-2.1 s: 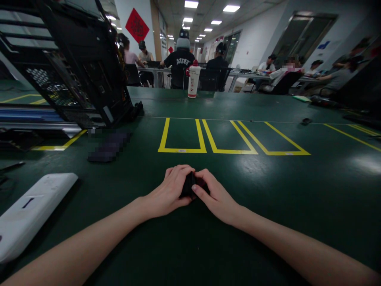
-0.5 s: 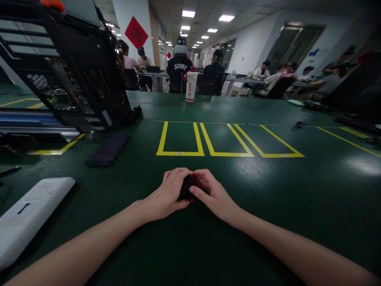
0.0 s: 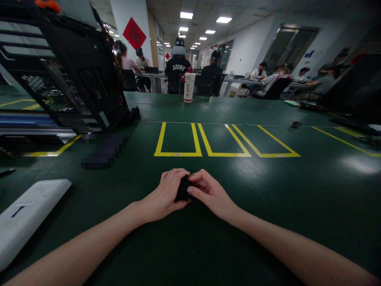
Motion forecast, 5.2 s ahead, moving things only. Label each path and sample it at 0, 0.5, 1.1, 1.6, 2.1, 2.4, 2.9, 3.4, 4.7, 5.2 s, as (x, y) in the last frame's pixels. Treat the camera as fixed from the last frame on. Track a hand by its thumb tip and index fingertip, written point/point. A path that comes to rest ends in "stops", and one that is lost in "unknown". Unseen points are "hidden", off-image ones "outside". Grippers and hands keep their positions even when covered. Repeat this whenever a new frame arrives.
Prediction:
right hand: (190, 190)/(190, 183) (190, 194)/(189, 185) (190, 191)/(188, 179) (189, 190)/(188, 180) (189, 190)/(187, 178) (189, 194)/(189, 184) (191, 197)/(188, 184) (191, 198)/(187, 183) (190, 193)/(189, 181) (191, 193)/(189, 183)

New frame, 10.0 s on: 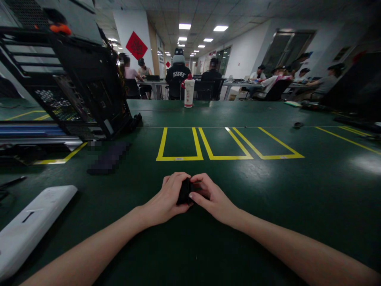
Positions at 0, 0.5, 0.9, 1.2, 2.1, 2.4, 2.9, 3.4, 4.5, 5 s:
right hand: (191, 196)/(190, 184) (193, 203)/(190, 185) (192, 198)/(189, 183) (195, 203)/(190, 186) (194, 201)/(189, 186) (193, 199)/(190, 182) (198, 197)/(197, 181) (190, 199)/(191, 186) (191, 203)/(188, 190) (192, 199)/(189, 189)

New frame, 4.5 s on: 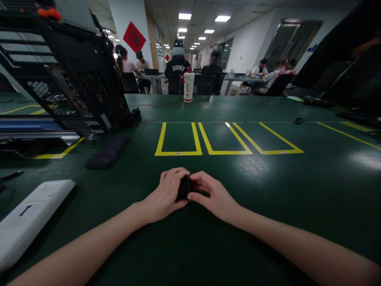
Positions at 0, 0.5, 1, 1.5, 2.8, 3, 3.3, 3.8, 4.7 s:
right hand: (189, 197)/(187, 183) (190, 192)/(187, 183) (189, 189)/(186, 180) (190, 187)/(187, 179) (189, 193)/(185, 182) (191, 191)/(187, 184) (191, 189)/(186, 180) stops

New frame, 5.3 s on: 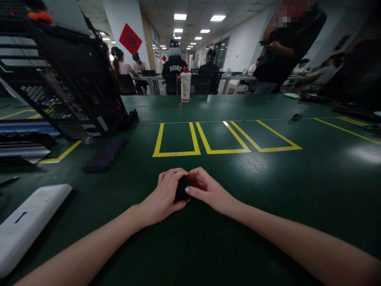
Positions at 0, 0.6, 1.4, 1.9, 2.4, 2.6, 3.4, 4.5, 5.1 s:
right hand: (188, 190)/(186, 179) (188, 189)/(186, 179) (188, 199)/(188, 182) (188, 199)/(186, 181) (188, 200)/(187, 182) (188, 190)/(187, 182) (188, 192)/(186, 179) (188, 195)/(186, 182) (188, 198)/(187, 183)

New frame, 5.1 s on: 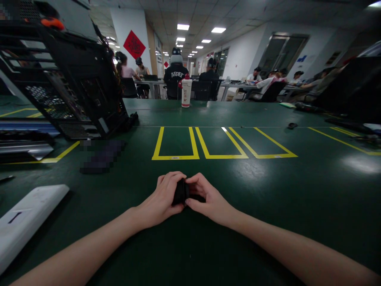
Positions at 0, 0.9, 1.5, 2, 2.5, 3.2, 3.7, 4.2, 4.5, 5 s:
right hand: (186, 202)/(186, 186) (191, 190)/(191, 178) (185, 193)/(184, 185) (186, 202)/(184, 189) (188, 202)/(184, 188) (186, 203)/(184, 188) (186, 195)/(184, 184) (186, 196)/(184, 187) (186, 200)/(183, 189) (186, 197)/(183, 185)

